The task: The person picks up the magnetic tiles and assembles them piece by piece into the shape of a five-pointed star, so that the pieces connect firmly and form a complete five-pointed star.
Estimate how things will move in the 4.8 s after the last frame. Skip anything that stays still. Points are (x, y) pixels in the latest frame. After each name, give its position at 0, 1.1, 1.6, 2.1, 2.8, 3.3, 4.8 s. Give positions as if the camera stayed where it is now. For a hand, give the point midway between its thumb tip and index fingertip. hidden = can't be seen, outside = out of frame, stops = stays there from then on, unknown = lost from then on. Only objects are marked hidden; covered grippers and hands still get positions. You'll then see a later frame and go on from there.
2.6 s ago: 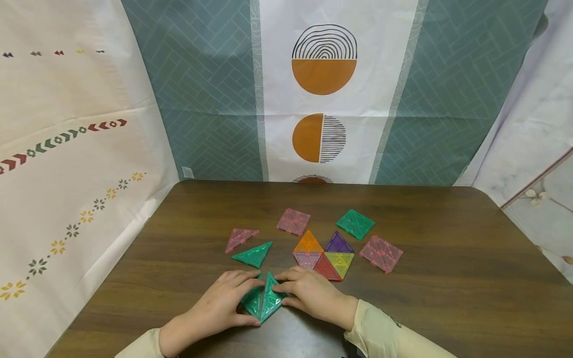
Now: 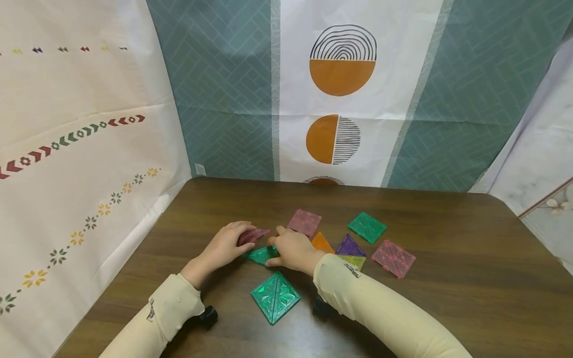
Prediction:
pink triangular magnetic tile: (252, 236) (259, 239) (265, 245) stops
green triangular magnetic tile: (262, 256) (273, 256) (279, 254) (281, 253) (284, 246) stops
left hand: (252, 237) (256, 246) (262, 255) (266, 257) (277, 241) (293, 234) (320, 265)
right hand: (263, 257) (276, 255) (282, 252) (283, 253) (290, 242) (315, 234) (351, 263)

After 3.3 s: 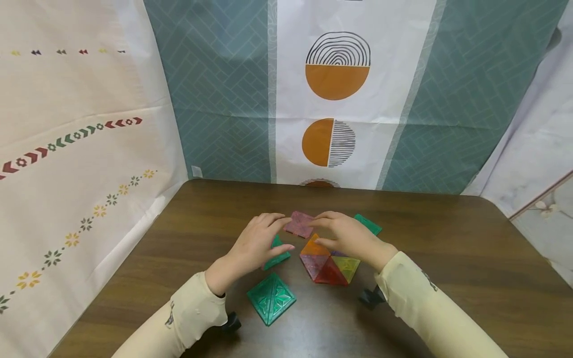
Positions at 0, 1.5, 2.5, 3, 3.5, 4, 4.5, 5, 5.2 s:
left hand: (289, 235) (315, 266) (316, 266) (316, 266) (316, 265) (318, 264) (317, 262) (306, 251) (306, 251)
right hand: (310, 235) (346, 264) (347, 259) (350, 255) (349, 257) (351, 254) stops

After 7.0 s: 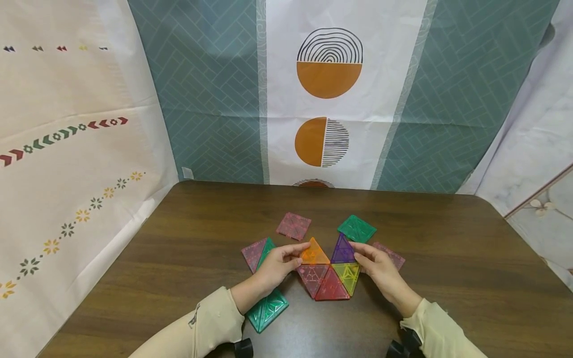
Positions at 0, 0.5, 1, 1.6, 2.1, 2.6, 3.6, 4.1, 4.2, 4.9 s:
left hand: (304, 252) (306, 253) (314, 259) (319, 267) (317, 267) (317, 269) (316, 277) (315, 273) (314, 272) (312, 266)
right hand: (350, 249) (346, 249) (341, 253) (335, 257) (331, 262) (330, 267) (329, 268) (331, 265) (331, 264) (333, 261)

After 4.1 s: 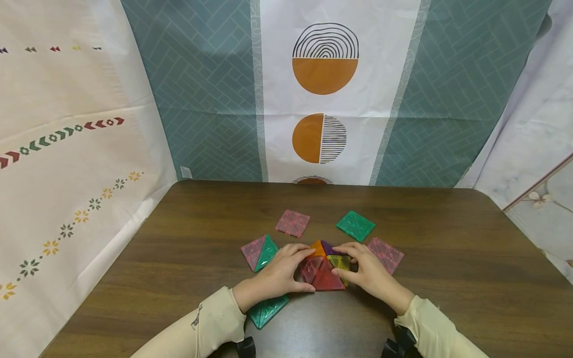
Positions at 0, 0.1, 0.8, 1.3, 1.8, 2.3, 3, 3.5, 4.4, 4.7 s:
left hand: (314, 270) (312, 269) (310, 263) (296, 239) (289, 225) (293, 224) (292, 224) (291, 213) (279, 210) (281, 216)
right hand: (329, 261) (330, 260) (331, 257) (334, 238) (315, 215) (305, 216) (304, 215) (304, 203) (304, 202) (306, 206)

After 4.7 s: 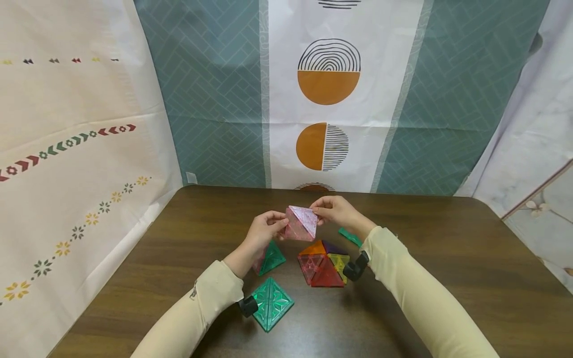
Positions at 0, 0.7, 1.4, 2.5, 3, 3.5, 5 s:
pink square of two magnetic triangles: (301, 223) (304, 232) (309, 239) (315, 241) stops
green square of two magnetic triangles: (350, 236) (350, 236) (350, 236) (350, 236) (350, 236) (350, 236) (367, 229)
left hand: (286, 220) (290, 229) (292, 234) (292, 220) (315, 205) (339, 210) (353, 228)
right hand: (309, 211) (312, 223) (311, 229) (313, 225) (331, 210) (352, 206) (368, 231)

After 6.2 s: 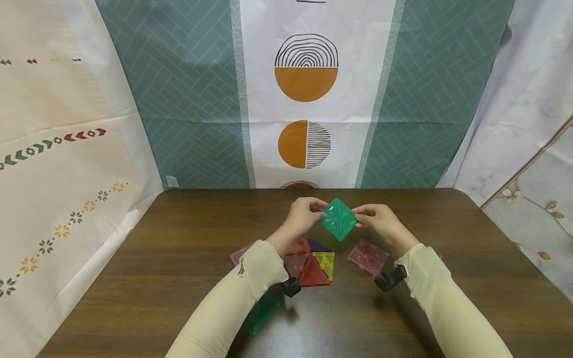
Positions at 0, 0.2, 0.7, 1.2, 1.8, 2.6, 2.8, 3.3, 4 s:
green square of two magnetic triangles: (339, 219) (334, 221) (328, 224) (323, 228) (321, 232) (321, 236) stops
left hand: (324, 211) (321, 212) (316, 213) (314, 215) (317, 218) (319, 225) (319, 225) (325, 211) (334, 209)
right hand: (352, 216) (349, 218) (341, 223) (336, 230) (333, 236) (330, 242) (329, 242) (334, 233) (349, 224)

